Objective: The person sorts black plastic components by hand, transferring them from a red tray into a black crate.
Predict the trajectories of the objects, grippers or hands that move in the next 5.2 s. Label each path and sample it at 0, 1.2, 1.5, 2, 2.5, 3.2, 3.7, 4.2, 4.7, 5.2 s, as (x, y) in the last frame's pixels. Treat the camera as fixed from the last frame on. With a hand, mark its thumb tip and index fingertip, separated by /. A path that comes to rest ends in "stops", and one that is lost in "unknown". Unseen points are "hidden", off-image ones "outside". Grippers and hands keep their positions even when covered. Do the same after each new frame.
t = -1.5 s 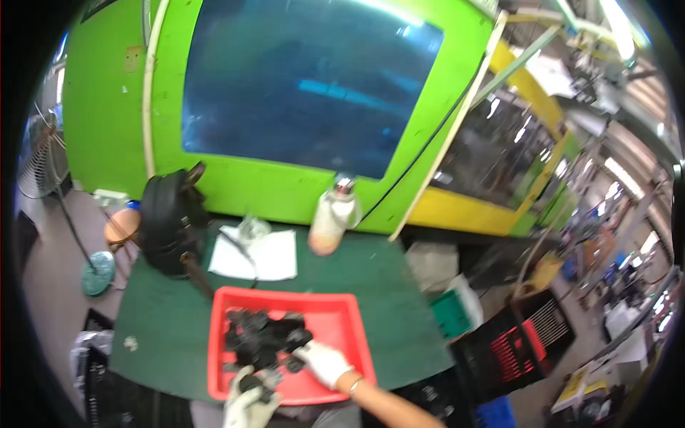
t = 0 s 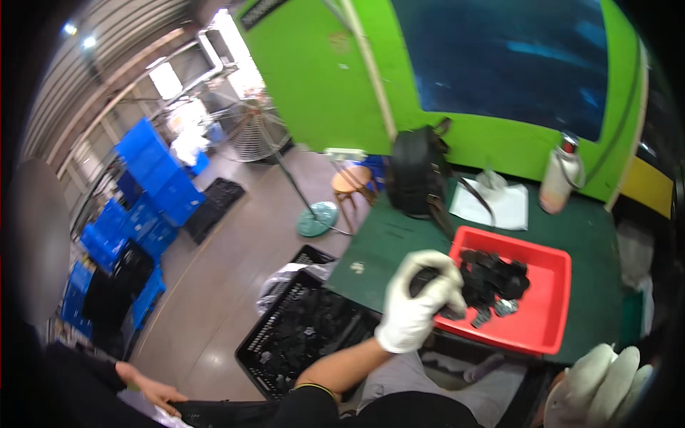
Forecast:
bunch of black plastic components: (430, 287) (455, 334) (458, 330) (450, 316) (456, 323) (462, 323) (461, 328) (462, 323) (454, 328) (459, 322)
black plastic component: hidden (502, 316) (512, 308) (493, 311) (478, 319) hidden hidden hidden hidden hidden
black plastic component: hidden hidden hidden (514, 297) (514, 297) (514, 297) (514, 297) (514, 303) (466, 319) (467, 315)
left hand: (452, 288)/(445, 272) (457, 328)/(460, 314) (458, 327)/(461, 312) (432, 301)/(450, 296) (436, 304)/(460, 301) (431, 303)/(464, 299) (456, 323)/(465, 303) (455, 328)/(464, 298) (427, 310)/(462, 298) (449, 325)/(460, 300)

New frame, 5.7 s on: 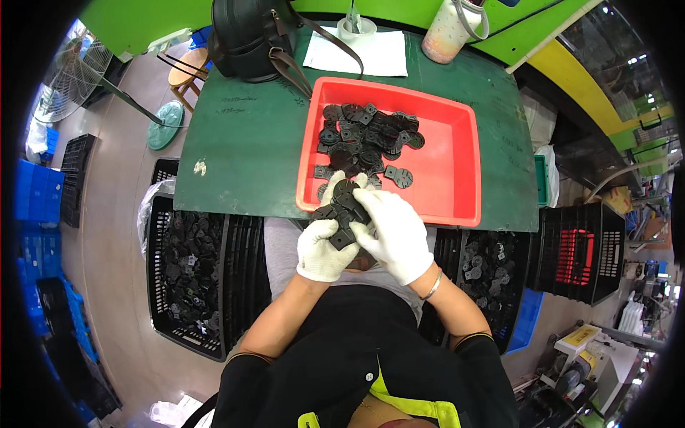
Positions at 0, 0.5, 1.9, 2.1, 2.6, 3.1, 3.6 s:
bunch of black plastic components: (341, 215) (342, 211) (256, 244) (205, 261) hidden hidden hidden
black plastic component: hidden hidden (375, 178) (365, 173) (352, 192) hidden hidden
left hand: (332, 225)/(341, 175) (327, 227)/(339, 179) (249, 232)/(249, 212) (194, 247)/(197, 247) (235, 220)/(227, 199) (379, 255)/(382, 237) (368, 247)/(373, 235)
right hand: (355, 227)/(361, 192) (363, 221)/(366, 198) (378, 184)/(373, 178) (373, 183)/(367, 183) (355, 209)/(350, 195) (439, 272)/(441, 261) (420, 189)/(425, 175)

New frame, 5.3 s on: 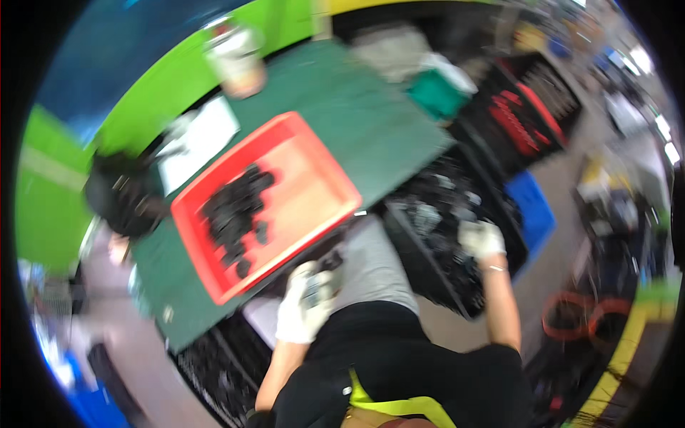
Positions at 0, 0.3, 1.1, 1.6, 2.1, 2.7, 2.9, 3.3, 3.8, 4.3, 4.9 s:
stack of black plastic components: (312, 291) (296, 295) (238, 315) (242, 307) (249, 322) (241, 324) (241, 325) (243, 316) (261, 296) (260, 294) (245, 296)
black plastic component: hidden hidden (262, 222) (249, 241) (247, 304) (239, 300) (238, 300) (237, 291) hidden hidden hidden
black plastic component: hidden hidden hidden hidden hidden hidden hidden (236, 260) (254, 274) (252, 276) (238, 273)
left hand: (298, 280)/(307, 264) (277, 287)/(294, 272) (215, 320)/(223, 296) (224, 309)/(223, 289) (241, 318)/(230, 287) (231, 319)/(221, 290) (218, 325)/(216, 292) (226, 315)/(219, 284) (260, 299)/(238, 266) (252, 291)/(237, 265) (218, 289)/(222, 263)
right hand: (467, 227)/(466, 233) (494, 176)/(491, 171) (272, 222)/(268, 215) (263, 236)/(260, 235) (264, 306)/(250, 291) (242, 254)/(242, 240) (245, 251)/(244, 235) (246, 274)/(247, 258) (264, 283)/(250, 263) (266, 283)/(250, 266) (254, 287)/(236, 256)

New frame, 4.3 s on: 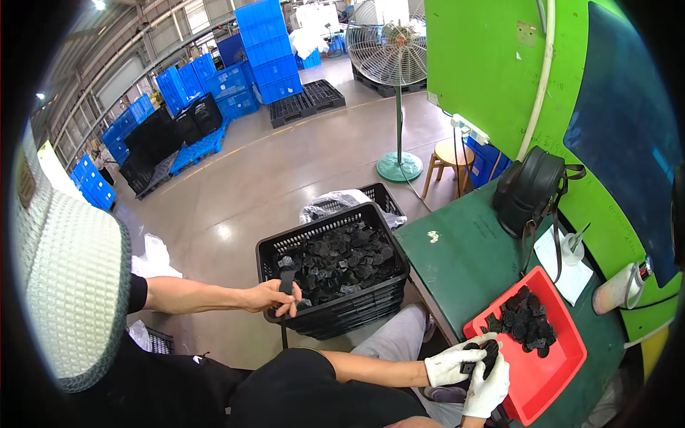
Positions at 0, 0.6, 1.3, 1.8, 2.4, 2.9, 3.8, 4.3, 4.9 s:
stack of black plastic components: (471, 357) (478, 349) (490, 361) (497, 363) (500, 292) (490, 307) (467, 337) (474, 322) (485, 329)
black plastic component: (489, 354) (498, 346) (509, 364) hidden hidden hidden hidden hidden hidden
black plastic component: hidden hidden (497, 325) (497, 325) (497, 325) (497, 325) (490, 325) (509, 333) (498, 323)
left hand: (480, 355)/(495, 337) (487, 325)/(504, 329) (497, 328)/(520, 343) (511, 341)/(515, 351) (515, 270)/(519, 280) (408, 402)/(416, 399) (483, 337)/(482, 342) (488, 292)/(492, 317) (501, 315)/(502, 320)
right hand: (482, 365)/(497, 353) (487, 360)/(511, 345) (502, 371)/(504, 372) outside (517, 376)/(522, 369) (452, 415)/(453, 413) (482, 344)/(487, 334) (501, 347)/(500, 344) (496, 340)/(494, 338)

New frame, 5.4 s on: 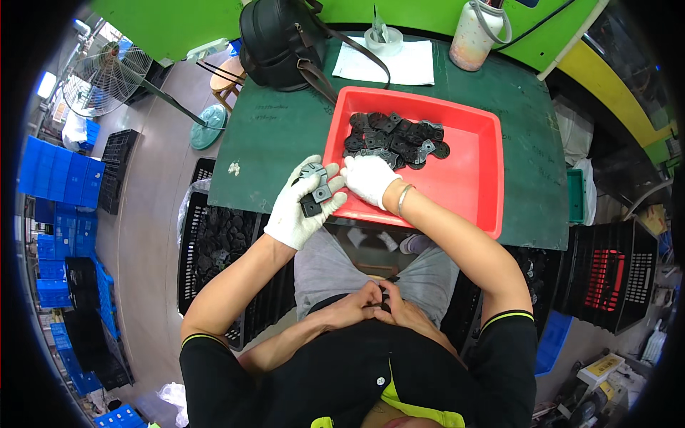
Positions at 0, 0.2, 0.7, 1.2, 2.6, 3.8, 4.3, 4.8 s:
stack of black plastic components: (311, 193) (313, 194) (323, 188) (356, 182) (350, 197) (368, 186) (371, 185) (363, 181)
black plastic component: hidden hidden (376, 172) (400, 168) (502, 290) hidden hidden hidden
left hand: (316, 174)/(317, 158) (316, 177)/(314, 162) (316, 159)/(327, 157) (334, 148)/(355, 154) (341, 159)/(363, 170) (378, 169)/(385, 161) (379, 166)/(385, 162) (336, 147)/(376, 151)
right hand: (350, 180)/(352, 176) (351, 182)/(352, 177) (376, 185)/(373, 167) (403, 187)/(414, 163) (503, 291)/(503, 292) (399, 180)/(407, 158) (404, 188)/(415, 168) (503, 304)/(514, 297)

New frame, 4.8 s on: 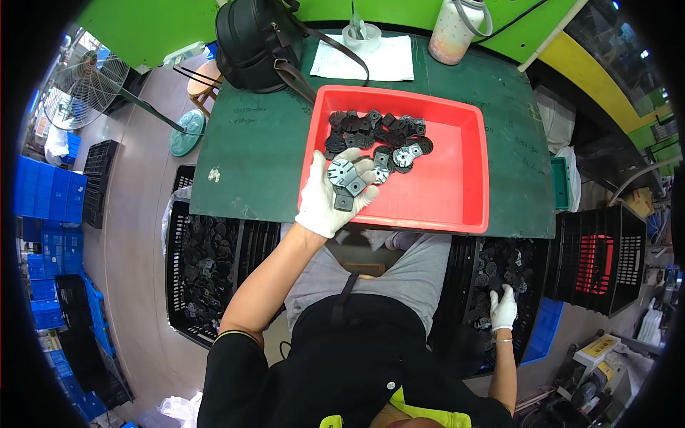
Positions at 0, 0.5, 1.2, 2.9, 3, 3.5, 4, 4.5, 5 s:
stack of black plastic components: (346, 183) (315, 252) hidden hidden hidden hidden hidden hidden hidden
black plastic component: hidden hidden hidden (333, 199) (332, 200) (335, 198) (331, 192) (341, 188) (344, 189)
black plastic component: hidden hidden hidden (369, 186) (369, 186) (375, 175) (332, 195) (314, 196) (316, 197)
black plastic component: hidden hidden hidden (367, 180) (367, 180) (367, 180) (367, 180) (387, 184) (378, 164)
left hand: (316, 149)/(357, 151) (314, 224)/(331, 229) (203, 225)/(192, 216) (312, 179)/(332, 168) (309, 179)/(330, 168) (302, 179)/(335, 167) (300, 191)/(325, 164) (330, 191)/(328, 161) (333, 199)/(332, 162)
right hand: (493, 294)/(504, 286) (468, 244)/(466, 237) (393, 180)/(379, 160) (404, 133)/(411, 121) (401, 140)/(408, 128) (383, 174)/(385, 167) (354, 202)/(358, 193) (395, 188)/(408, 176) (395, 178)/(389, 175)

